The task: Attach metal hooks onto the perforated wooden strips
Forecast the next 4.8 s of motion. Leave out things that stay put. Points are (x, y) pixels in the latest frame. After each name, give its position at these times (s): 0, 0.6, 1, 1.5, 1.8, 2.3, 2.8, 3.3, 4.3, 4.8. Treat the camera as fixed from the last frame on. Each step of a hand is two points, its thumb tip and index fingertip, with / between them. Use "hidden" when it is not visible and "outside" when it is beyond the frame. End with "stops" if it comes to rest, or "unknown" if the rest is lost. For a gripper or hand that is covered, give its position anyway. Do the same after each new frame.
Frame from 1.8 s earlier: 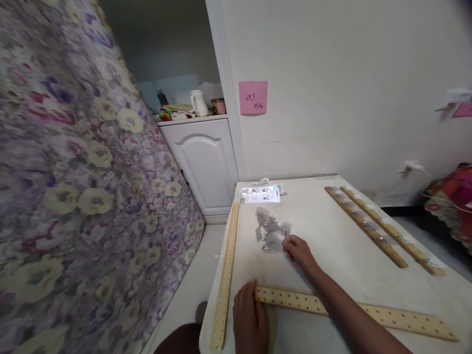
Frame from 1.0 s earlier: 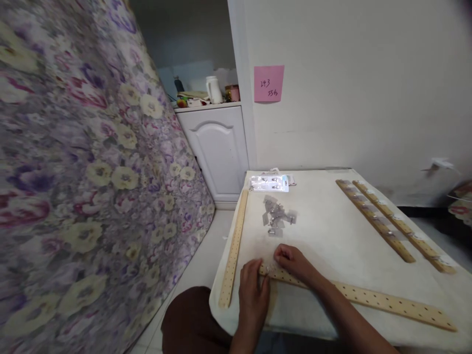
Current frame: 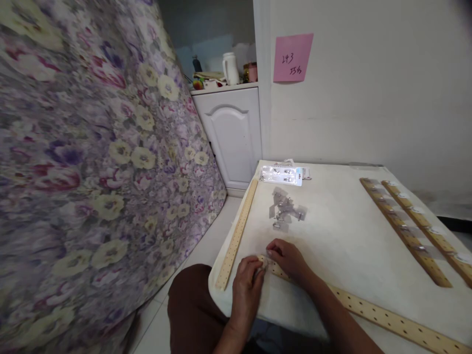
perforated wooden strip: (355, 305) (356, 305) (356, 305) (357, 305) (357, 305) (357, 304) (352, 302) (322, 281) (302, 277) (302, 277)
metal hook with clear pad: (265, 261) (266, 260) (267, 259) (267, 259) (267, 258) (268, 260) (259, 230) stops
left hand: (262, 270)/(265, 266) (262, 269)/(265, 265) (264, 268)/(266, 264) (264, 268)/(266, 265) (265, 269)/(266, 266) (261, 270)/(263, 263) (251, 270)/(257, 262) (254, 269)/(258, 261) stops
right hand: (271, 252)/(269, 253) (272, 253)/(269, 252) (271, 259)/(269, 252) (271, 260)/(270, 251) (270, 260)/(269, 250) (299, 267)/(299, 258) (350, 309)/(344, 296) (321, 289)/(319, 279) (282, 231)/(283, 224) (283, 229)/(284, 223)

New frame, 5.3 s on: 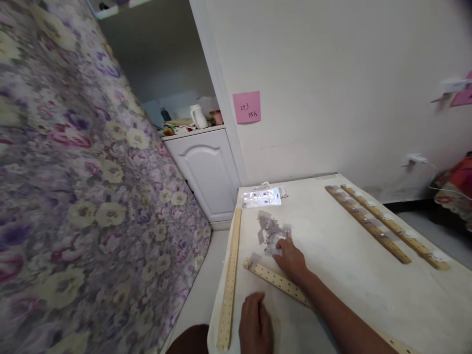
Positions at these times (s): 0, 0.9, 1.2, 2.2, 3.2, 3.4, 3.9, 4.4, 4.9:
metal hook with clear pad: hidden (272, 252) (272, 252) (267, 271) stops
left hand: (261, 308)/(264, 297) (263, 308)/(266, 297) (264, 308)/(267, 297) (265, 305)/(265, 281) stops
right hand: (277, 255)/(278, 249) (280, 258)/(278, 256) (275, 250)/(276, 254) (269, 263)/(266, 268) stops

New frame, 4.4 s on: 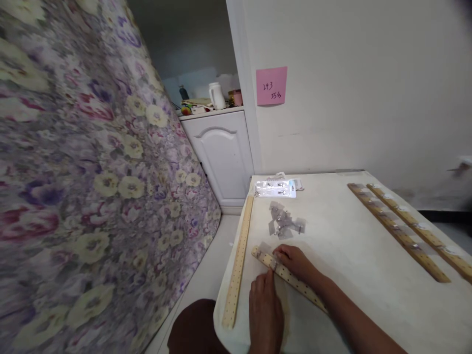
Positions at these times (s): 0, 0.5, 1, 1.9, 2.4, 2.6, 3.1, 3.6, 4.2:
right hand: (278, 254)/(275, 258) (278, 253)/(275, 258) (278, 254)/(276, 258) (277, 260)/(275, 255) (277, 260)/(274, 255) (277, 260)/(274, 255) (276, 262)/(274, 255) (276, 264)/(274, 255) (275, 259)/(273, 252)

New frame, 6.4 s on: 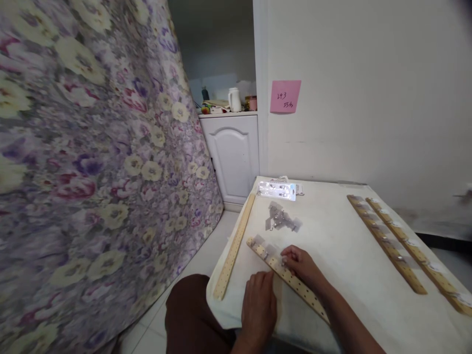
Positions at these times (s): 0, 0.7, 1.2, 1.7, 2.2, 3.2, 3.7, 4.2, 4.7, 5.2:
metal hook with clear pad: hidden hidden hidden hidden hidden hidden hidden (295, 226) (297, 224) (309, 237)
left hand: (267, 293)/(275, 275) (269, 297)/(278, 272) (270, 297)/(279, 273) (270, 298)/(279, 274) (269, 297)/(280, 273) (271, 295)/(281, 274) (272, 296)/(280, 275) (269, 295)/(278, 275) (267, 294)/(277, 286) (268, 294)/(278, 286)
right hand: (284, 260)/(283, 259) (284, 265)/(281, 258) (285, 266)/(282, 258) (284, 267)/(281, 258) (285, 267)/(282, 258) (285, 268)/(282, 259) (284, 269)/(282, 256) (290, 258)/(289, 255) (297, 225)/(299, 222) (311, 237)/(313, 240)

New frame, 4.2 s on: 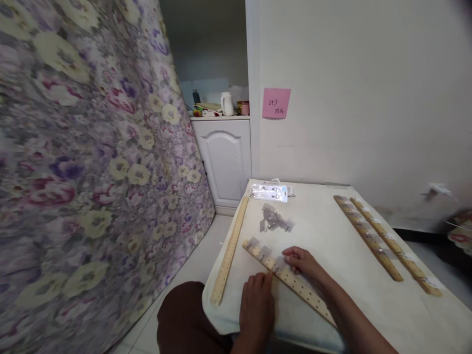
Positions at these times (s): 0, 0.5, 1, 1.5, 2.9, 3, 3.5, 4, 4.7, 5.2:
metal hook with clear pad: (288, 226) (290, 225) (302, 236) (300, 284) (298, 278) stops
left hand: (266, 296)/(274, 276) (264, 295)/(273, 286) (265, 295)/(274, 286) (281, 289)/(290, 292) (284, 312)/(293, 292) stops
right hand: (285, 258)/(284, 255) (290, 225)/(291, 223) (304, 236)/(305, 239) (304, 286)/(305, 287) (302, 276)/(301, 276) (302, 275)/(301, 275) (302, 274)/(300, 274) (302, 275)/(300, 275) (302, 274)/(299, 274) (297, 277)/(300, 273)

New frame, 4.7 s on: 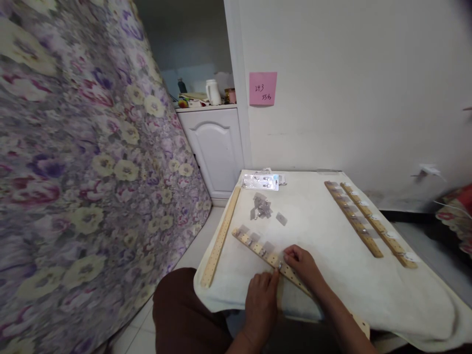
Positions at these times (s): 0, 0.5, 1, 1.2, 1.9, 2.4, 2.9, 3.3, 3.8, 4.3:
perforated wooden strip: (290, 273) (290, 273) (290, 273) (290, 273) (291, 274) (285, 262) (277, 257) stops
metal hook with clear pad: (282, 261) (282, 261) (282, 261) (281, 261) (272, 246) stops
metal hook with clear pad: (281, 219) (281, 219) (281, 219) (281, 219) (281, 219) (281, 219) (281, 219) (282, 220) (286, 228) (285, 260)
left hand: (271, 289)/(278, 271) (271, 289)/(279, 273) (271, 289)/(278, 271) (271, 287)/(278, 271) (269, 289)/(277, 274) (269, 290)/(276, 276) (267, 282)/(274, 275) (265, 285)/(273, 283) (265, 285)/(273, 282) (274, 261)/(282, 277)
right hand: (286, 257)/(284, 258) (282, 260)/(285, 257) (282, 262)/(284, 254) (282, 262)/(283, 253) (305, 294)/(303, 278) (300, 280)/(300, 276) (287, 275)/(288, 265) (288, 226)/(288, 226) (290, 230)/(291, 231) (298, 263)/(293, 263)

